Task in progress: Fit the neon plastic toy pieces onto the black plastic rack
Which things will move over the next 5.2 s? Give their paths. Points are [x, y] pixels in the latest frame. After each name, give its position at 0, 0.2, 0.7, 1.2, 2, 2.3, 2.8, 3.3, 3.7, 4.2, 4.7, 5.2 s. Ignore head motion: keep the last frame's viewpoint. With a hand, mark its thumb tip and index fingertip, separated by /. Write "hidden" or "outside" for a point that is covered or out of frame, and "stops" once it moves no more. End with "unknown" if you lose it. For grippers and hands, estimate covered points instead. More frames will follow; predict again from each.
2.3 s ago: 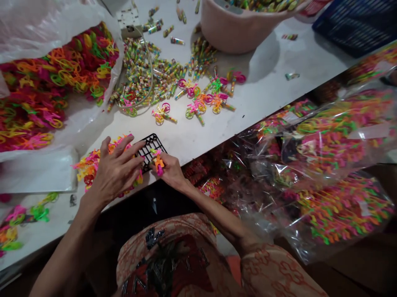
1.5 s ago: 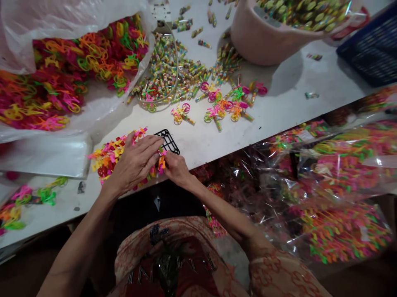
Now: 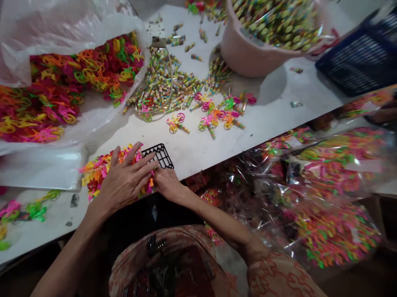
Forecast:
orange toy bicycle with pink and yellow wheels: [176, 124] [176, 124] [172, 130] [154, 138] hidden hidden hidden hidden hidden hidden hidden hidden
pink toy bicycle with yellow-green wheels: [207, 123] [207, 123] [207, 123] [207, 123] [207, 123] [209, 124] [162, 138] [161, 144] [162, 139] [154, 157] [158, 144] [140, 146]
left hand: [147, 173]/[158, 165] [149, 174]/[154, 171] [145, 173]/[157, 169] [144, 174]/[156, 168] [145, 170]/[152, 147] [145, 171]/[153, 148] [146, 169]/[153, 147] [146, 168]/[152, 146] [145, 169]/[151, 147] [145, 157]/[153, 149] [151, 176]/[156, 167] [147, 174]/[153, 149]
right hand: [152, 180]/[150, 180] [168, 164]/[164, 162] [177, 139]/[175, 136] [151, 148]/[155, 147] [147, 156]/[143, 153] [214, 131]/[211, 131] [166, 151]/[168, 149] [153, 155]/[155, 153] [163, 149]/[162, 150] [151, 161]/[151, 160] [152, 152]/[156, 151] [145, 155]/[143, 156]

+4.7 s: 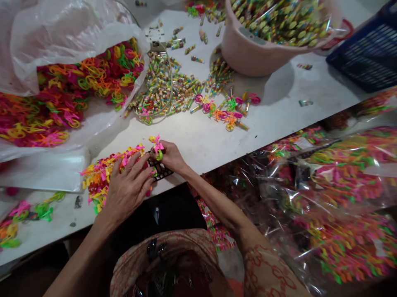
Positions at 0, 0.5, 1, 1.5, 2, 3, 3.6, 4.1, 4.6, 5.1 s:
pink toy bicycle with yellow-green wheels: [158, 148] [140, 149] hidden hidden hidden hidden hidden hidden hidden hidden
yellow-orange and pink toy bicycle: [232, 121] [232, 121] [236, 123] [180, 149] [159, 166] hidden hidden hidden hidden hidden
orange toy bicycle with green and pink wheels: [220, 114] [220, 114] [220, 114] [220, 114] [220, 114] [210, 119] [201, 135] [193, 133] [165, 146] [153, 151]
left hand: [149, 180]/[155, 170] [146, 177]/[150, 153] [147, 176]/[154, 155] [148, 169]/[153, 155] [146, 169]/[153, 153] [147, 172]/[159, 157] [149, 173]/[148, 148] stops
right hand: [151, 155]/[156, 155] [145, 158]/[144, 159] [239, 123]/[235, 122] [178, 157]/[177, 156] [154, 172]/[156, 170] [219, 117]/[213, 119] [209, 128]/[203, 129] [206, 127]/[203, 132] [172, 152]/[170, 152] [151, 153]/[152, 156]

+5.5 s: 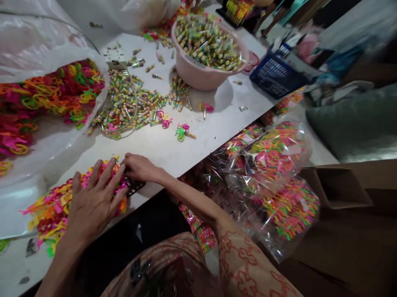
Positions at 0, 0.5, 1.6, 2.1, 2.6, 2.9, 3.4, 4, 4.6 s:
green and pink toy bicycle: [182, 132] [160, 149] [131, 173] [138, 166] [136, 203] [139, 221] [131, 182] stops
left hand: [123, 187]/[126, 163] [124, 178]/[127, 158] [125, 179]/[128, 160] [120, 178]/[125, 158] [149, 202]/[156, 177] [155, 214]/[155, 189] [54, 173]/[76, 154] [121, 204]/[121, 203] [119, 199]/[125, 191]
right hand: [129, 169]/[125, 166] [159, 157]/[163, 154] [131, 183]/[136, 186] [143, 173]/[145, 177] [148, 200]/[148, 199] [149, 211]/[153, 210] [131, 182]/[136, 183] stops

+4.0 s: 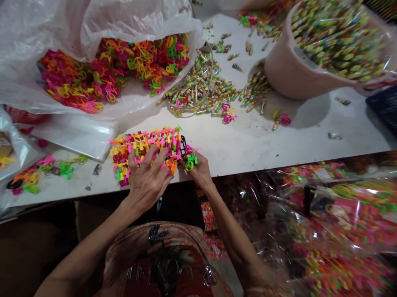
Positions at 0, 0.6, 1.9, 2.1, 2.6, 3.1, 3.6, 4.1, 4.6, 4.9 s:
green and pink toy bicycle: [190, 158] [192, 159] [191, 161] [186, 160] [181, 171] stops
yellow toy bicycle with pink wheels: [228, 113] [228, 113] [228, 113] [228, 113] [228, 113] [220, 126] [213, 136] [209, 135] [197, 138] [195, 141]
left hand: [170, 173]/[170, 172] [171, 168]/[177, 164] [171, 165]/[188, 154] [171, 165]/[188, 149] [165, 151]/[183, 133] [171, 144]/[176, 129] [177, 152]/[180, 133] [177, 159]/[181, 141] [177, 159]/[183, 141] [177, 160]/[185, 139]
right hand: [180, 160]/[180, 162] [179, 158]/[181, 161] [176, 159]/[176, 163] [178, 161]/[174, 162] [195, 154]/[194, 145] [216, 130]/[216, 132] [227, 140]/[225, 136] [211, 130]/[205, 132] [205, 145]/[202, 141] [190, 144]/[194, 145]

